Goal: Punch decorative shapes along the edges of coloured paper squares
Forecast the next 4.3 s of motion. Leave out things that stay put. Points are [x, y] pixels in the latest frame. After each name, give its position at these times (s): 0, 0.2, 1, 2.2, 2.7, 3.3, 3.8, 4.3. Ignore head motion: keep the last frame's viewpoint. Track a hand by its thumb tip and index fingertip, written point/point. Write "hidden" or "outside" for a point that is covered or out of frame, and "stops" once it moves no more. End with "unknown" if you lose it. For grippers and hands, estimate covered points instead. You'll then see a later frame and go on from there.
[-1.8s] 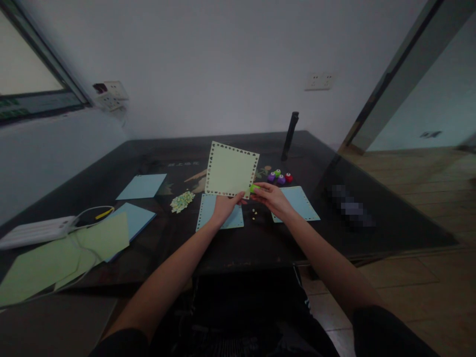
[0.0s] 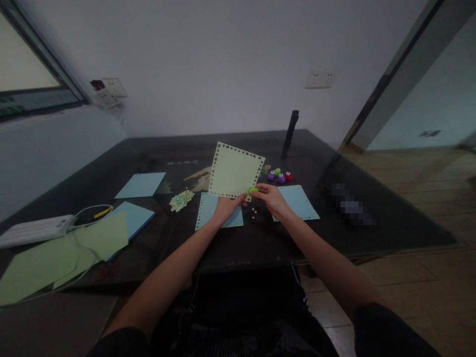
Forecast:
small green craft punch: [252, 190] [252, 190] [252, 190] [253, 190] [252, 190] [254, 186] [260, 185] [257, 196]
right hand: [249, 192]/[252, 188] [249, 193]/[252, 188] [249, 193]/[252, 188] [250, 193]/[252, 189] [249, 193]/[251, 187] [254, 187]/[253, 185] [263, 176]/[257, 188] [254, 186]/[253, 200]

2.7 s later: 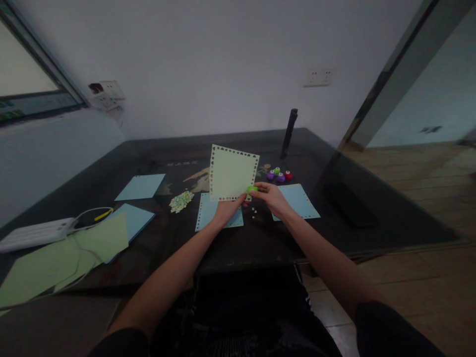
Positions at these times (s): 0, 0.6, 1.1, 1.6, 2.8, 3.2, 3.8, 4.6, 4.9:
light green paper square with punched border: [234, 174] [226, 172] [226, 172] [227, 171] [232, 169] [240, 173] [250, 175] [268, 175] [289, 182]
small green craft punch: [251, 189] [253, 186] [260, 184] [257, 196] [287, 160] [284, 169] hidden hidden hidden
left hand: [245, 194]/[247, 202] [242, 191]/[245, 200] [242, 191]/[245, 201] [242, 191]/[245, 200] [240, 191]/[239, 200] [241, 192]/[238, 202] [245, 195]/[244, 205] [248, 186]/[242, 179] [268, 191]/[268, 189]
right hand: [249, 192]/[251, 187] [254, 187]/[252, 184] [262, 176]/[256, 187] [253, 186]/[253, 200] [287, 156]/[287, 156] [284, 167]/[285, 168] [270, 171]/[267, 175] [286, 180]/[284, 180] [307, 185]/[307, 184]

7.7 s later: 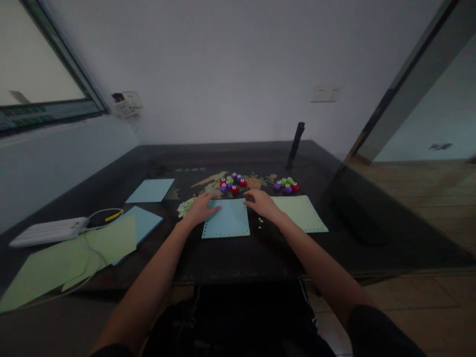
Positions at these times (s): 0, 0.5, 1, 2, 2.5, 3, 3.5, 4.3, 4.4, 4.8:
light blue paper square with punched border: [227, 218] [227, 218] [227, 217] [228, 211] [226, 211] [233, 196] [239, 188] [239, 180] stops
left hand: [220, 207]/[219, 198] [222, 210]/[221, 200] [221, 210]/[220, 200] [216, 197]/[213, 194] [216, 197]/[213, 193] [219, 196]/[220, 196] [225, 198]/[224, 205] stops
right hand: [246, 203]/[244, 197] [239, 210]/[240, 200] [240, 210]/[241, 199] [239, 207]/[238, 203] [240, 209]/[238, 208] [245, 198]/[245, 195] [252, 189]/[250, 187] [248, 194]/[249, 195] stops

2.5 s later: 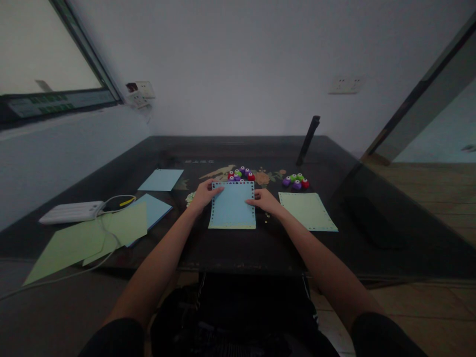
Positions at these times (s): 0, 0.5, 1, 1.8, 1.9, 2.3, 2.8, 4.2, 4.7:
light blue paper square with punched border: [233, 203] [240, 189] [248, 181] [248, 173] [248, 173] [248, 173] [252, 172] [288, 166] [288, 166]
left hand: [224, 189]/[221, 186] [226, 188]/[227, 189] [232, 191]/[231, 197] [233, 189]/[233, 196] [233, 189]/[233, 197] [233, 190]/[234, 197] [232, 188]/[233, 195] [231, 182]/[229, 175] [242, 186]/[243, 180]
right hand: [246, 203]/[245, 201] [252, 192]/[252, 189] [260, 183]/[258, 182] [256, 188]/[256, 189] [256, 188]/[257, 190] [256, 188]/[258, 191] [256, 189]/[259, 191] [286, 186]/[288, 187] [285, 186]/[288, 188]

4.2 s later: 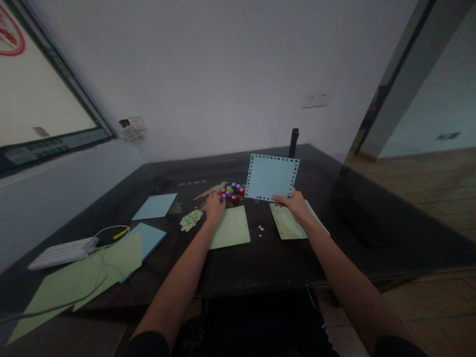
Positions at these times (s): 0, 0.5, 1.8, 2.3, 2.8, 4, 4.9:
small purple craft punch: hidden hidden [228, 196] [226, 194] [224, 188] [248, 209] [252, 207]
left hand: [224, 199]/[222, 193] [235, 202]/[235, 196] [222, 195]/[224, 189] [228, 198]/[227, 193] [229, 193]/[225, 185] [248, 204]/[250, 201] [257, 210]/[254, 206]

